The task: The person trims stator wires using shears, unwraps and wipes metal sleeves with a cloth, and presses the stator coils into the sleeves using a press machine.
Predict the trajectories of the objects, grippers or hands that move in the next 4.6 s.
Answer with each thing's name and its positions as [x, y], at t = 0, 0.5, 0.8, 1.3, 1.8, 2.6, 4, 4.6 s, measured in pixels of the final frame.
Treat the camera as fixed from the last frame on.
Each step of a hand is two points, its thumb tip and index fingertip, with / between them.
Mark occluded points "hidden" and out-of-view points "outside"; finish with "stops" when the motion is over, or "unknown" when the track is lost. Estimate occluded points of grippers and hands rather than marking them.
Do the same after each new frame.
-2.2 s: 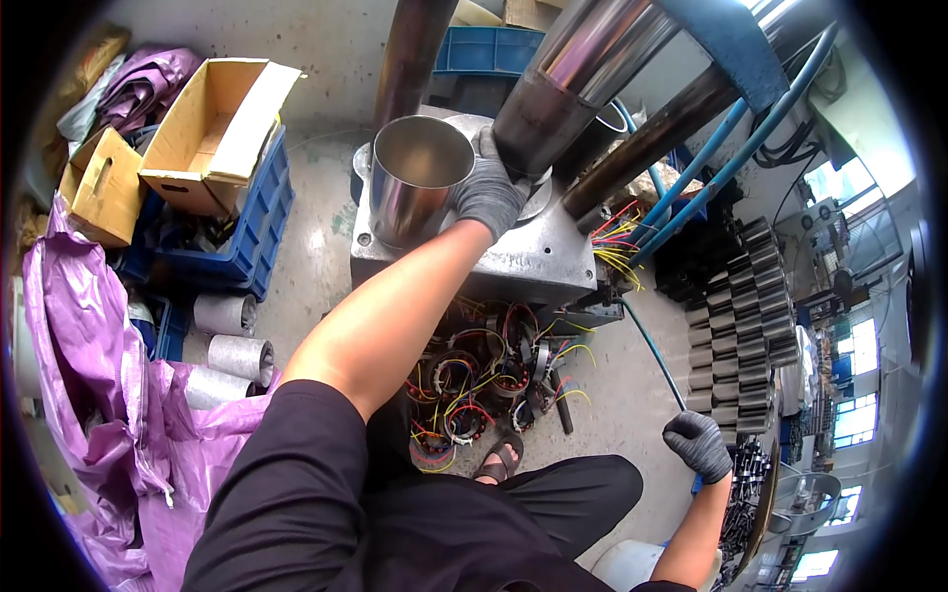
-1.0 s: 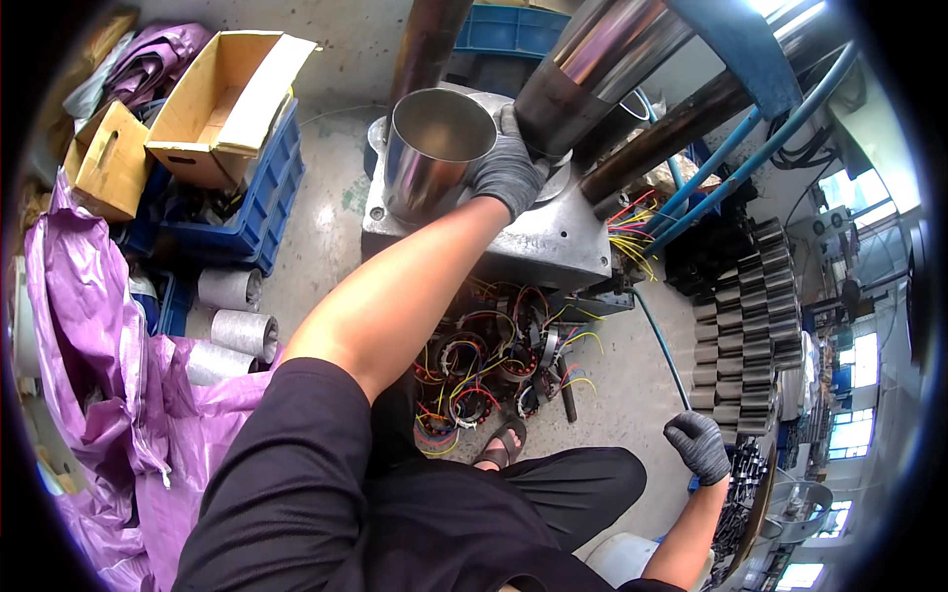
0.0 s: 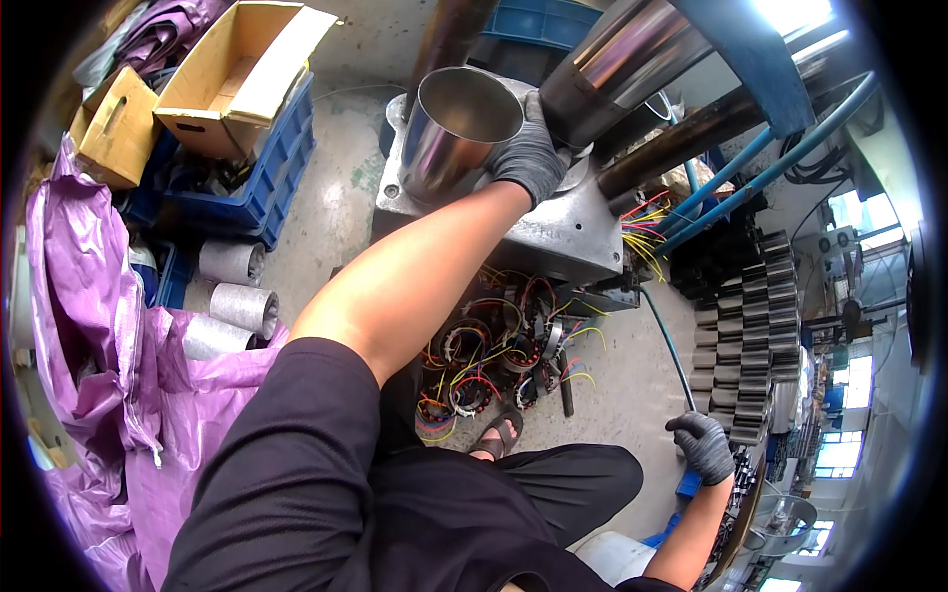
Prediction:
left hand: [565, 149]/[531, 96] [573, 149]/[533, 95] [572, 121]/[539, 93] [555, 109]/[544, 90] [557, 108]/[541, 89] [570, 118]/[544, 90] [558, 106]/[540, 89] [569, 114]/[538, 89]
right hand: [679, 433]/[672, 425] [680, 434]/[672, 425] [683, 429]/[675, 419] [689, 425]/[680, 414] [692, 424]/[682, 414] [702, 416]/[695, 407] [699, 427]/[686, 421] [706, 412]/[699, 406]

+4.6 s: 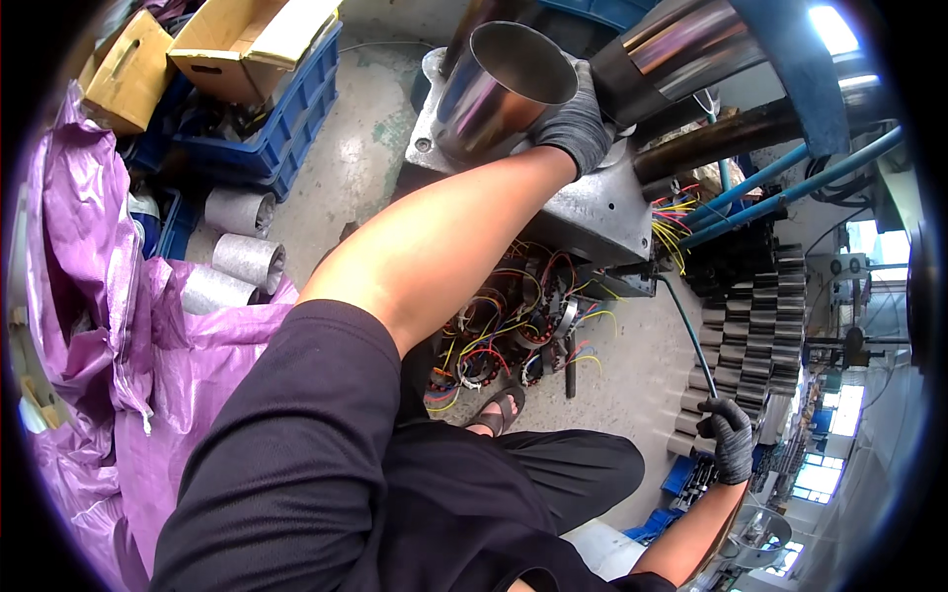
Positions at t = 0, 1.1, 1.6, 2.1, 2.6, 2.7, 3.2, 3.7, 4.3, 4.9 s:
shiny steel sleeve with stator: [684, 46] [684, 46] [684, 46] [684, 46] [684, 46] [684, 46] [682, 42] [710, 94] [624, 306] [610, 298]
dark grey metal press mandrel: [624, 84] [609, 95] [609, 95] [609, 95] [609, 95] [609, 95] [609, 95] [613, 85] [624, 208] [598, 193]
blue press lever with ball knob: [695, 340] [740, 297] [738, 300] [736, 300] [710, 343] [707, 338] [708, 349] stops
left hand: [618, 93]/[587, 62] [541, 257]/[557, 220] [548, 257]/[562, 222] [555, 267]/[568, 231] [617, 245]/[616, 216] [622, 233]/[617, 207] [632, 154]/[621, 163] [610, 96]/[651, 134] [628, 172]/[614, 162] [655, 182]/[626, 166]
right hand: [713, 415]/[706, 408] [817, 271]/[814, 289] [816, 290]/[813, 296] [814, 292]/[810, 299] [748, 390]/[767, 373] [753, 366]/[774, 343] outside [733, 113]/[729, 79] [669, 348]/[648, 295] [650, 343]/[627, 303]

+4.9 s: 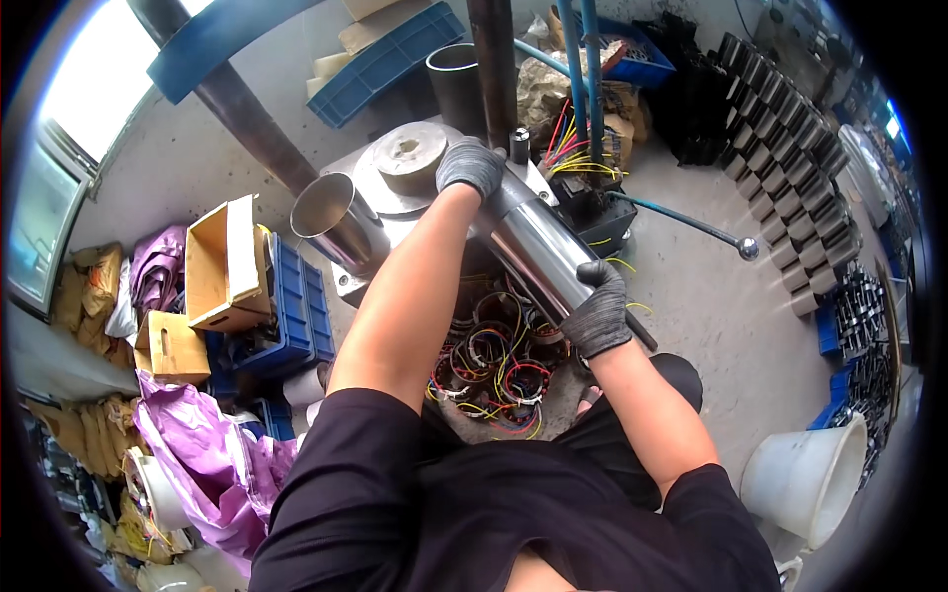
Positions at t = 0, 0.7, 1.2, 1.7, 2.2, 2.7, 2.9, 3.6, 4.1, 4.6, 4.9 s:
shiny steel sleeve with stator: [545, 260] [542, 269] [539, 271] [548, 282] [552, 271] [565, 254] [565, 275] [727, 353] [661, 431] [728, 417] [755, 420]
dark grey metal press mandrel: [492, 192] [489, 198] [489, 198] [502, 201] [461, 186] [465, 173] [465, 184] [478, 203] [425, 188] [408, 192] [432, 190]
left hand: [501, 149]/[481, 160] [499, 150]/[477, 153] [493, 151]/[473, 153] [508, 148]/[488, 155] [482, 136]/[473, 140] [494, 139]/[475, 138] [497, 141]/[484, 142] [476, 137]/[459, 139] [432, 123]/[421, 134] [421, 127]/[414, 137] [432, 126]/[417, 139]
right hand: [586, 269]/[555, 253] [578, 279]/[549, 259] [575, 292]/[543, 265] [587, 303]/[555, 274] [565, 282]/[548, 271] [552, 267]/[538, 260] [580, 287]/[556, 273] [712, 352]/[707, 348] [638, 436]/[639, 437] [724, 425]/[727, 420] [726, 361]/[727, 358]

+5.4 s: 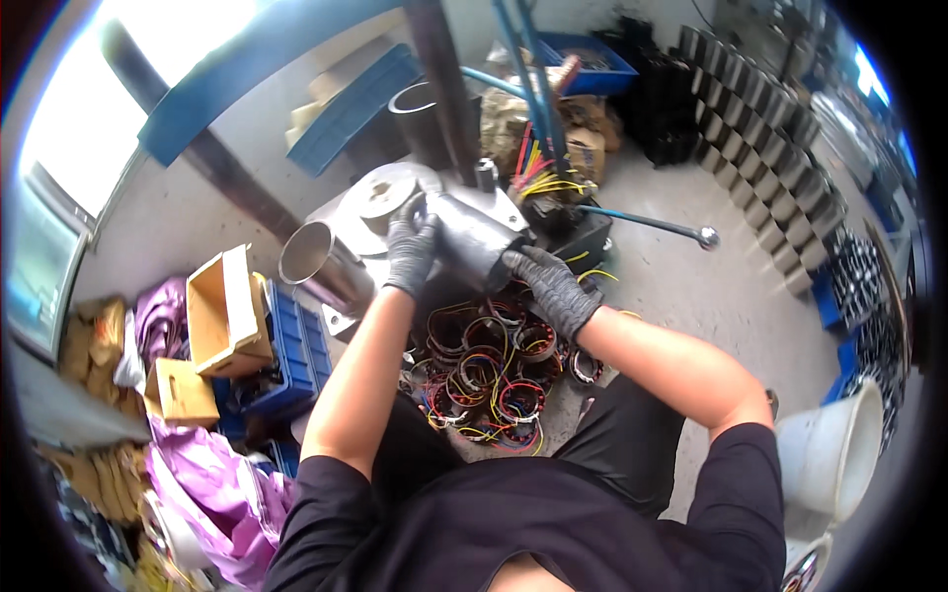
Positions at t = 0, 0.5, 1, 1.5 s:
dark grey metal press mandrel: [471, 241] [463, 242] [411, 157] [372, 163]
left hand: [435, 216]/[423, 197] [431, 227]/[447, 240] [390, 186]/[426, 172] [444, 208]/[445, 212]
right hand: [510, 259]/[507, 256] [477, 239]/[472, 238] [414, 179]/[404, 172] [372, 153]/[364, 158]

